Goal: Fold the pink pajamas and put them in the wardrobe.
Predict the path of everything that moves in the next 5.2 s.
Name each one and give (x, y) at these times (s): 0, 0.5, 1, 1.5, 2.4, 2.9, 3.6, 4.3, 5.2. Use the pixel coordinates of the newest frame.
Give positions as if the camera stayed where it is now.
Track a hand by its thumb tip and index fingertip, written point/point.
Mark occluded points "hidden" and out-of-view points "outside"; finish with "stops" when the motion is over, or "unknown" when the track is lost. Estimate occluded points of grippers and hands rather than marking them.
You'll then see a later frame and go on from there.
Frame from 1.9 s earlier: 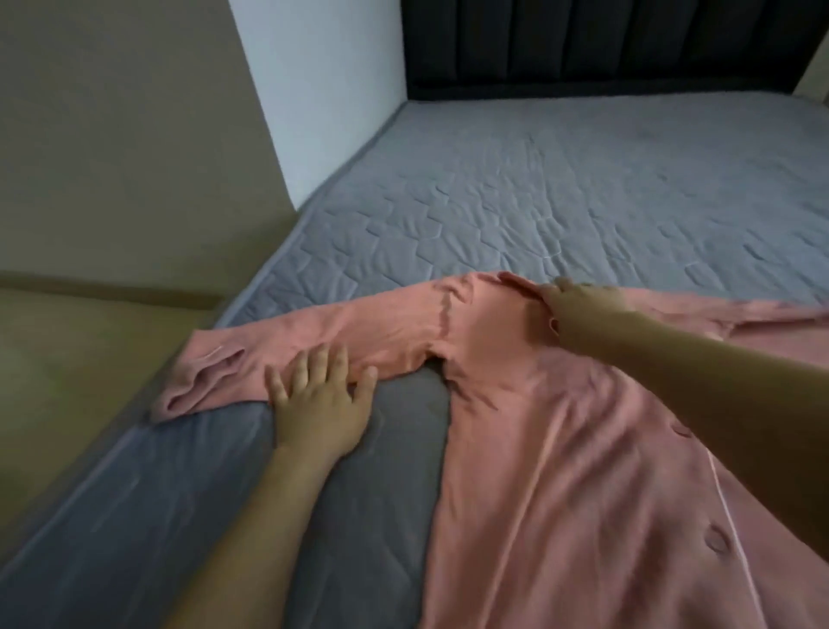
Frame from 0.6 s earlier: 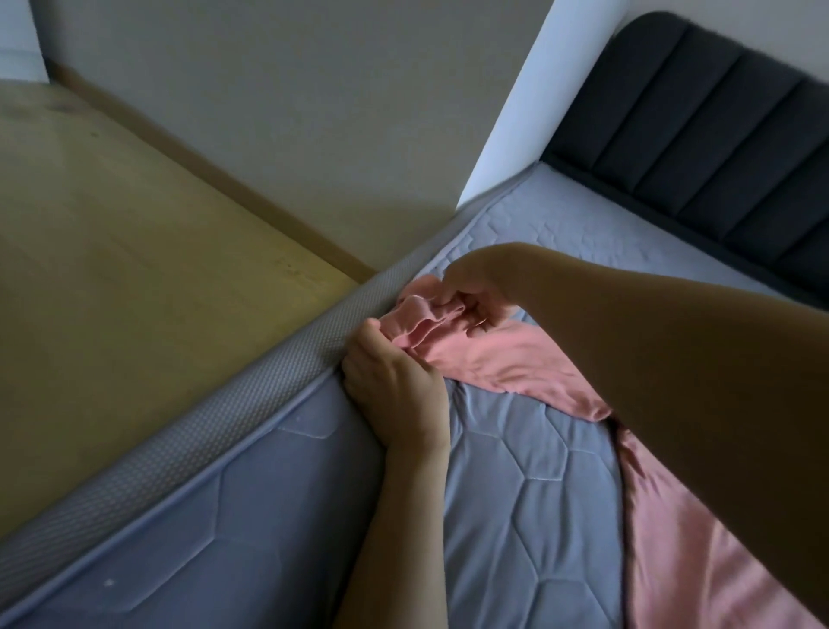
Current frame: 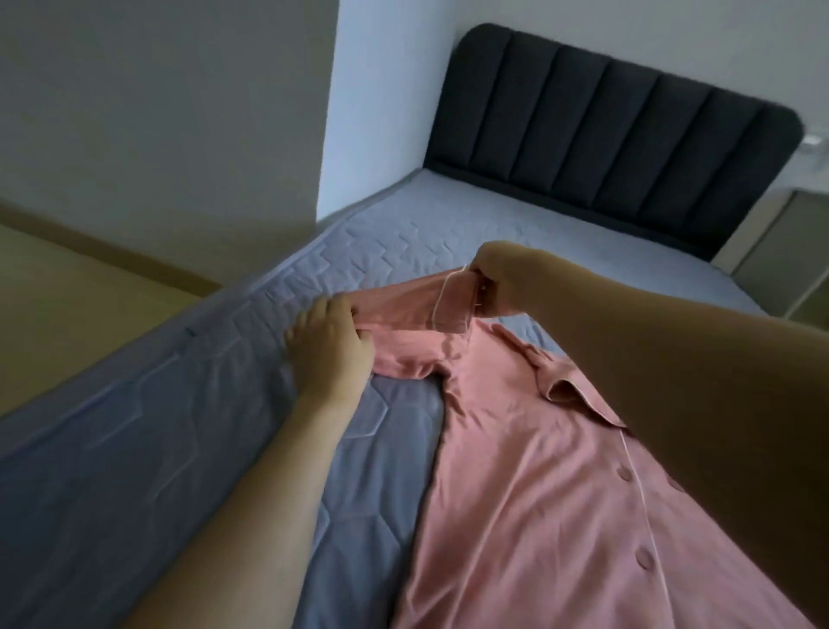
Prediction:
pink pajama top: (570, 493) (606, 497) (593, 496) (594, 503) (579, 494) (579, 490) (666, 540) outside (627, 498)
left hand: (352, 333)/(346, 312) (528, 415)/(524, 381) (538, 392)/(509, 362) (476, 410)/(467, 379) (502, 378)/(477, 347) (511, 359)/(498, 341) (770, 512)/(733, 470) outside (593, 315)/(602, 339)
right hand: (472, 277)/(460, 276) (685, 420)/(684, 419) (687, 405)/(698, 391) (605, 408)/(607, 381) (618, 410)/(621, 387) (624, 419)/(630, 390) outside outside (773, 393)/(770, 362)

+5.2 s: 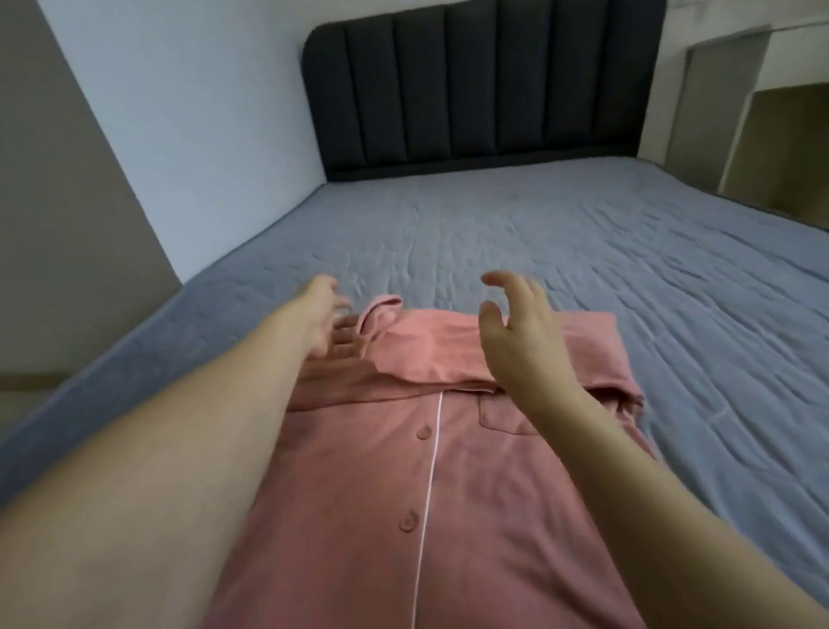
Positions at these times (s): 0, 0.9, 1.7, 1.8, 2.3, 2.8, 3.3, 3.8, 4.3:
pink pajama top: (440, 454) (440, 464) (443, 463) (438, 465) (423, 560) (392, 620) (418, 484) (437, 409) (439, 411)
left hand: (348, 288)/(365, 308) (300, 342)/(286, 341) (357, 370)/(340, 345) (343, 381)/(322, 356) (359, 562)/(345, 479) outside (198, 440)/(219, 417) (256, 330)/(257, 323) (272, 323)/(263, 329)
right hand: (490, 302)/(486, 270) (505, 337)/(545, 326) (521, 344)/(552, 324) (527, 355)/(562, 334) (540, 565)/(524, 489) outside (640, 478)/(631, 449) (605, 308)/(604, 309) (587, 330)/(592, 352)

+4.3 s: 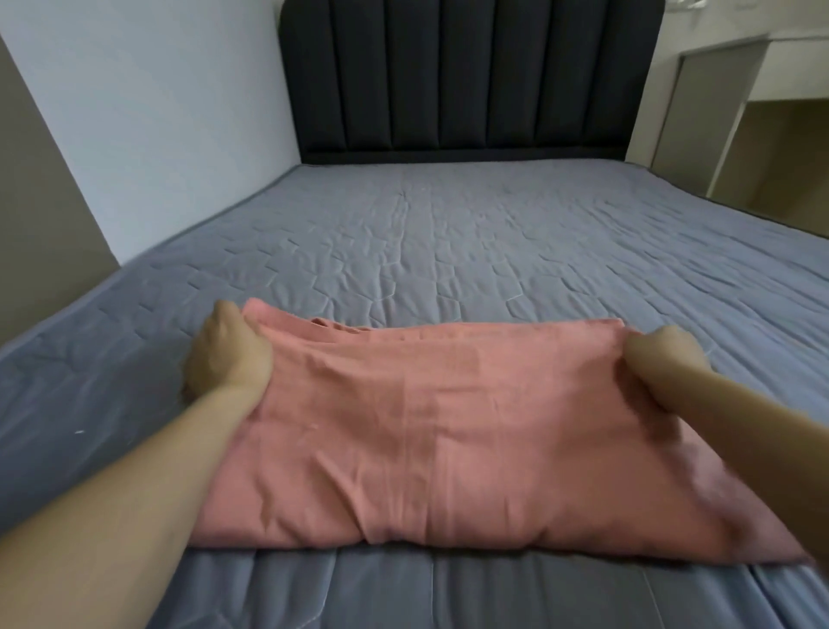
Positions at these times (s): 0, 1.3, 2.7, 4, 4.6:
pink pajama top: (460, 434) (459, 418) (327, 407) outside outside
left hand: (243, 314)/(229, 322) (424, 470)/(378, 401) (176, 394)/(186, 401) outside outside
right hand: (637, 337)/(641, 365) (553, 444)/(570, 389) (186, 222)/(223, 242) outside (320, 331)/(320, 352)

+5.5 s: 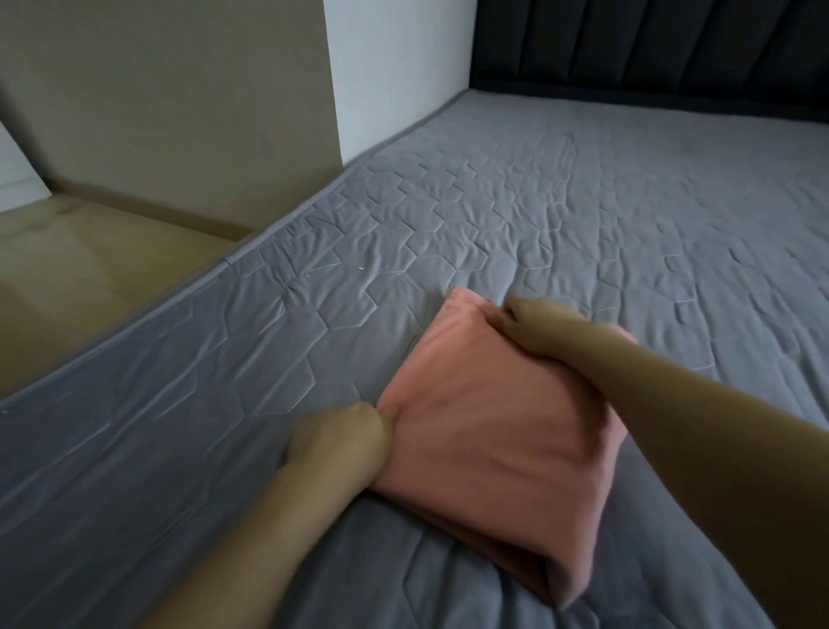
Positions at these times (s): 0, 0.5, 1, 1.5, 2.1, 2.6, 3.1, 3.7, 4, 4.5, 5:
pink pajama top: (499, 434) (484, 412) (483, 420) (483, 416) (485, 424) (486, 417) outside hidden hidden hidden hidden
left hand: (398, 400)/(363, 426) (595, 489)/(530, 393) (543, 534)/(474, 410) (446, 334)/(411, 346) (475, 302)/(448, 316) (456, 343)/(427, 352) outside unknown
right hand: (486, 308)/(510, 322) (528, 334)/(536, 332) (569, 350)/(599, 312) (571, 372)/(621, 394) (581, 345)/(598, 377) (560, 386)/(565, 405) outside unknown

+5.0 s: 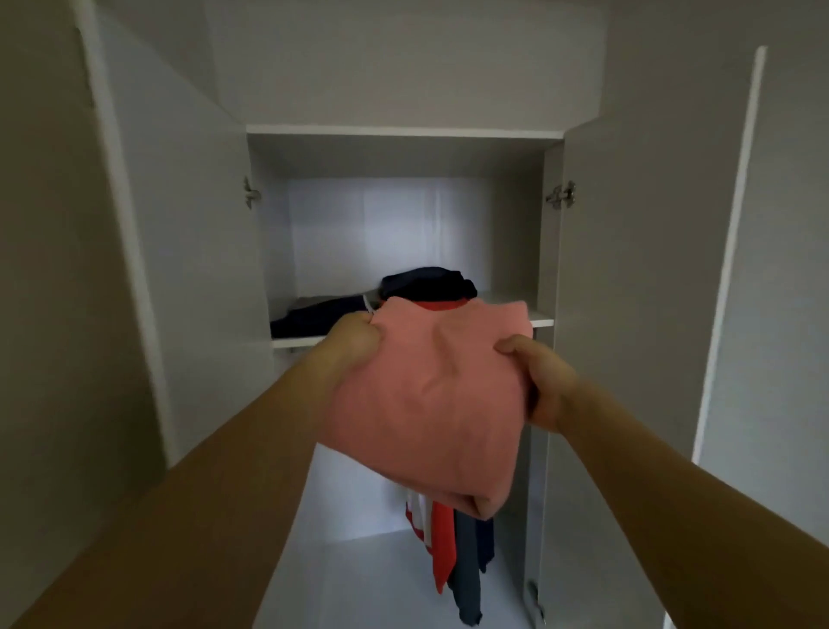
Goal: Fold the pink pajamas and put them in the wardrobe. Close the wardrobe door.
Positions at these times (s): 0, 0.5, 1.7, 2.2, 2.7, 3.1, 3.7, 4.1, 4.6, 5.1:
pink pajama top: (434, 396) (429, 276) (438, 309) (412, 311) stops
white wardrobe door with black knob: (207, 350) (207, 350) (207, 350) (207, 350) (258, 379) (270, 389) (383, 360) (386, 343) (382, 344) (385, 350)
left hand: (379, 323)/(381, 329) (408, 222)/(410, 230) (417, 277)/(411, 282) (352, 285)/(333, 260) (176, 352)/(142, 356) (228, 358)/(212, 380) (423, 317)/(363, 298) (431, 304)/(380, 291) (427, 308)/(380, 289) (469, 297)/(437, 268)
right hand: (490, 348)/(489, 350) (462, 255)/(461, 266) (474, 288)/(483, 280) (387, 278)/(386, 255) (215, 244)/(150, 206) (201, 273)/(193, 262) (409, 259)/(400, 244) (424, 264)/(417, 239) (420, 267)/(414, 243) (494, 236)/(492, 203)

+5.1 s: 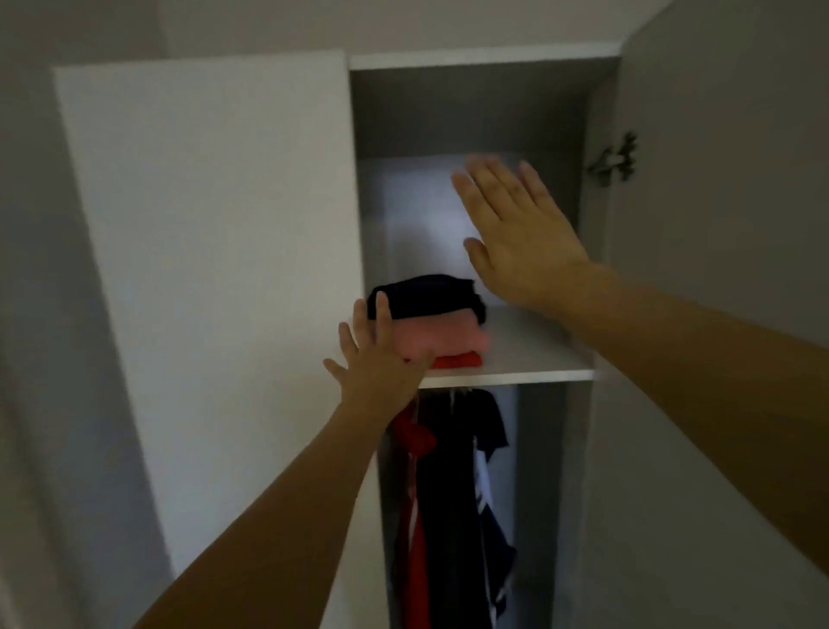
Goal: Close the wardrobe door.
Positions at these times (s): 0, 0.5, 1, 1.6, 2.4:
white wardrobe door with black knob: (700, 454) outside outside (587, 469) (515, 418)
left hand: (434, 346)/(378, 293) outside outside (486, 453)/(469, 362) (388, 365)/(375, 290)
right hand: (468, 236)/(462, 169) outside outside (505, 312)/(509, 209) (436, 364)/(442, 284)

